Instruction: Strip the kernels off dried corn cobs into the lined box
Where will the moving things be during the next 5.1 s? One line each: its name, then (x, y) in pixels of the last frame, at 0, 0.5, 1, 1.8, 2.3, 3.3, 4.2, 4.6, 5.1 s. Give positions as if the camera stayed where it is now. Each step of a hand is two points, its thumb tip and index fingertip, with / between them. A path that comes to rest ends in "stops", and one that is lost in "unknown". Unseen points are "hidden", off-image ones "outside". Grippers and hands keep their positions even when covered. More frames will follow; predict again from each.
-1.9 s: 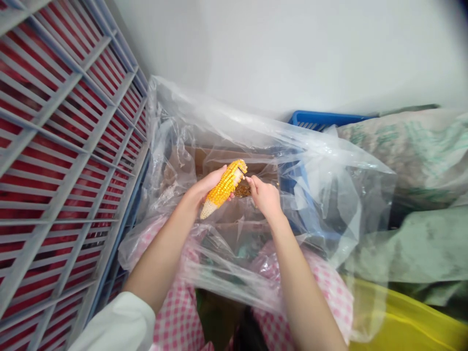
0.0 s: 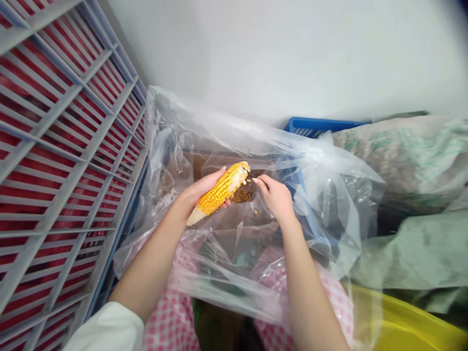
dried yellow corn cob: (220, 192) (228, 181) (226, 177) (232, 190) (224, 191) hidden (227, 172) (231, 180) (228, 189)
green-handled metal pick: (252, 179) (238, 189) (236, 191) (239, 191) (235, 185) (236, 188) (240, 193) (239, 191) (234, 181)
left hand: (226, 168)/(236, 187) (223, 158)/(231, 165) (219, 158)/(226, 165) (229, 169)/(228, 179) (222, 165)/(234, 181) unknown
right hand: (256, 180)/(256, 186) (242, 188)/(243, 204) (239, 192)/(239, 210) (239, 193)/(236, 207) (238, 192)/(241, 198) (240, 189)/(238, 206) (241, 196)/(241, 212) (240, 196)/(240, 206) (239, 187)/(237, 197)

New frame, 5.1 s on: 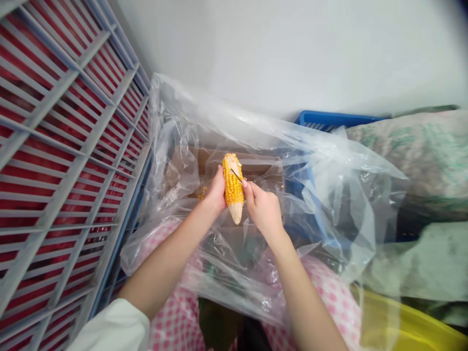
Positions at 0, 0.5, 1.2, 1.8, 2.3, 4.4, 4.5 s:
dried yellow corn cob: (233, 186) (225, 171) (230, 182) (225, 170) (228, 174) hidden (231, 180)
green-handled metal pick: (241, 178) (243, 188) (241, 190) (243, 188) (239, 190) stops
left hand: (219, 163)/(241, 169) (210, 147)/(229, 153) (213, 161)/(237, 168) (207, 148)/(226, 153) (214, 154)/(228, 158) unknown
right hand: (246, 185)/(243, 196) (246, 191)/(254, 214) (243, 194)/(246, 204) (247, 192)/(247, 212) (242, 196)/(242, 208) (240, 194)/(242, 203) (240, 194)/(243, 203)

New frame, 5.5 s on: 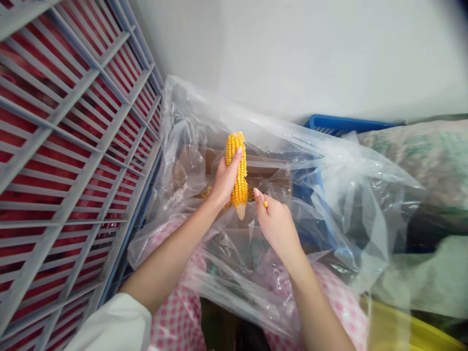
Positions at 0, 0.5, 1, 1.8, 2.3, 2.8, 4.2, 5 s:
dried yellow corn cob: (238, 175) (239, 177) (240, 180) (245, 185) (244, 181) (252, 186) (253, 189) (241, 195)
green-handled metal pick: (253, 190) (249, 191) (251, 183) (254, 183) (264, 180) (265, 180) (270, 180) (262, 175)
right hand: (256, 193)/(254, 212) (251, 194)/(248, 207) (256, 189)/(252, 198) (254, 187)/(251, 196) (268, 181)/(256, 198) (267, 181)/(258, 203) (271, 181)/(265, 204) (264, 180)/(265, 189)

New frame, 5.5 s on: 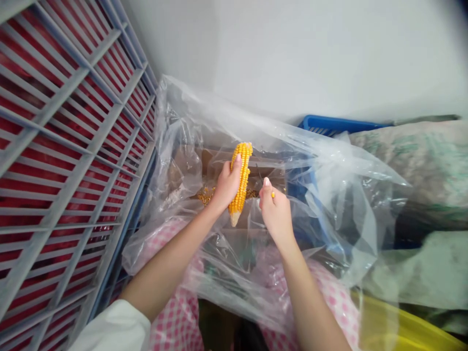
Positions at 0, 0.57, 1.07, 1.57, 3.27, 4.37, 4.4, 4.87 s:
dried yellow corn cob: (240, 182) (250, 179) (242, 194) (239, 182) stops
green-handled metal pick: (263, 178) (261, 180) (257, 177) (268, 178) (249, 182) (250, 184) (248, 184) (245, 187)
left hand: (239, 156)/(242, 168) (257, 171)/(249, 176) (245, 163)/(252, 179) (240, 153)/(241, 163) (234, 155)/(233, 164) (227, 151)/(232, 161) (226, 151)/(231, 161) (232, 156)/(232, 164)
right hand: (267, 181)/(266, 203) (261, 184)/(255, 199) (258, 184)/(256, 190) (272, 179)/(271, 203) (249, 187)/(244, 206) (254, 184)/(255, 208) (252, 185)/(254, 209) (246, 192)/(242, 206)

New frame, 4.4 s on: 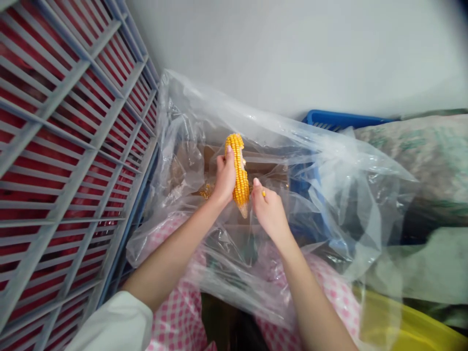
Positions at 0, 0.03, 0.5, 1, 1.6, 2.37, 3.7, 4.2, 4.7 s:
dried yellow corn cob: (238, 175) (238, 174) (239, 175) (237, 184) (236, 170) (238, 186) (236, 180) (239, 179) (244, 179)
green-handled metal pick: (253, 179) (251, 179) (248, 182) (246, 180) (249, 182) (243, 181) (244, 185) (251, 177) (252, 174)
left hand: (229, 146)/(234, 157) (229, 146)/(233, 156) (234, 151)/(234, 159) (235, 152)/(240, 166) (229, 143)/(231, 153) (230, 156)/(242, 167) (227, 151)/(231, 162) (233, 148)/(246, 163) (241, 151)/(243, 164)
right hand: (257, 180)/(258, 204) (254, 181)/(256, 205) (249, 187)/(244, 202) (248, 187)/(247, 193) (250, 185)/(251, 209) (245, 185)/(243, 194) (244, 188)/(245, 199) (255, 179)/(246, 194) (255, 179)/(255, 201)

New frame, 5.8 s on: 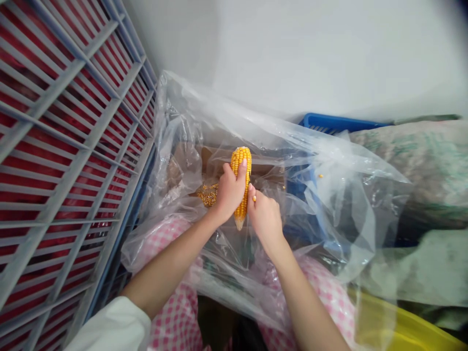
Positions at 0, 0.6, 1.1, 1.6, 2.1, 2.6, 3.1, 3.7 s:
dried yellow corn cob: (241, 186) (233, 195) (239, 186) (238, 184) (240, 184) (243, 184) (244, 191) (240, 190)
green-handled metal pick: (250, 183) (253, 178) (258, 174) (275, 185) (259, 176) (260, 175) (255, 181) (261, 169)
left hand: (243, 162)/(237, 173) (241, 156)/(247, 177) (243, 157)/(243, 168) (240, 155)/(240, 166) (241, 155)/(241, 167) (243, 157)/(242, 169) (248, 166)/(242, 176) (242, 160)/(243, 173)
right hand: (250, 189)/(248, 202) (257, 183)/(257, 197) (260, 177)/(252, 191) (269, 186)/(272, 183) (262, 178)/(255, 190) (262, 178)/(258, 198) (256, 185)/(247, 197) (265, 174)/(260, 188)

